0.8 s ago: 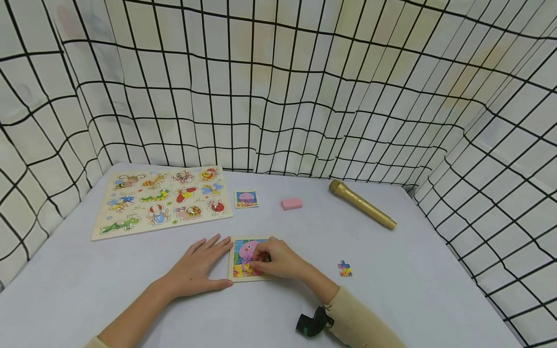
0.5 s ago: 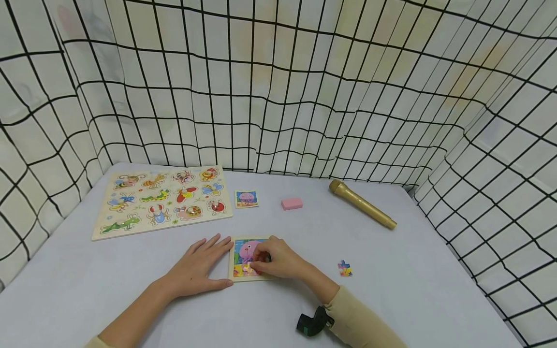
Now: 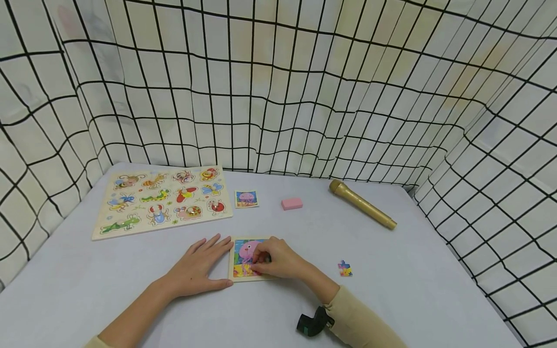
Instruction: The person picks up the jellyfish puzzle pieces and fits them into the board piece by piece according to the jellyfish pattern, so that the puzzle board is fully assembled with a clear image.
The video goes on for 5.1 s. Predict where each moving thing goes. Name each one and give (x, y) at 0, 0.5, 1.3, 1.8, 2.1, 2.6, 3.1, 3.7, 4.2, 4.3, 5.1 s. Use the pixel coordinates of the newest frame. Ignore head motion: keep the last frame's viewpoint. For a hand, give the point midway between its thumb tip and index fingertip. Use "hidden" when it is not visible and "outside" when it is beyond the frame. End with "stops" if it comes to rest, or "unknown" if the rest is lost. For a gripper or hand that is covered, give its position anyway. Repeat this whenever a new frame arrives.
blue, purple and yellow jigsaw piece: (345, 269) (345, 269) (345, 269) (345, 269) (345, 269) (348, 270) (351, 265) (338, 260) (324, 255) (322, 255) (293, 256)
right hand: (243, 266) (249, 264) (283, 251) (308, 251) (322, 257) (334, 269) (333, 265) (323, 255) (311, 249) (309, 248) (281, 247)

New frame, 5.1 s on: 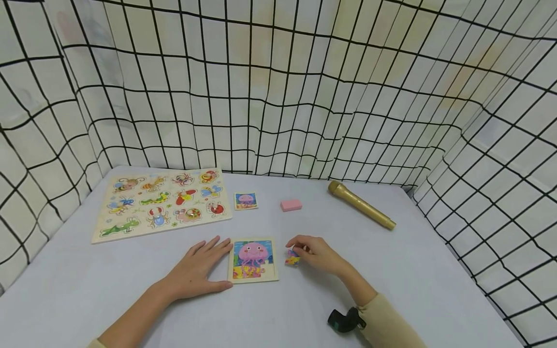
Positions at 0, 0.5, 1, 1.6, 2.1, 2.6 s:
blue, purple and yellow jigsaw piece: (292, 257) (277, 262) (270, 266) (267, 268) (267, 269) hidden
right hand: (280, 248) (265, 251) (258, 256) (255, 259) (254, 262) unknown

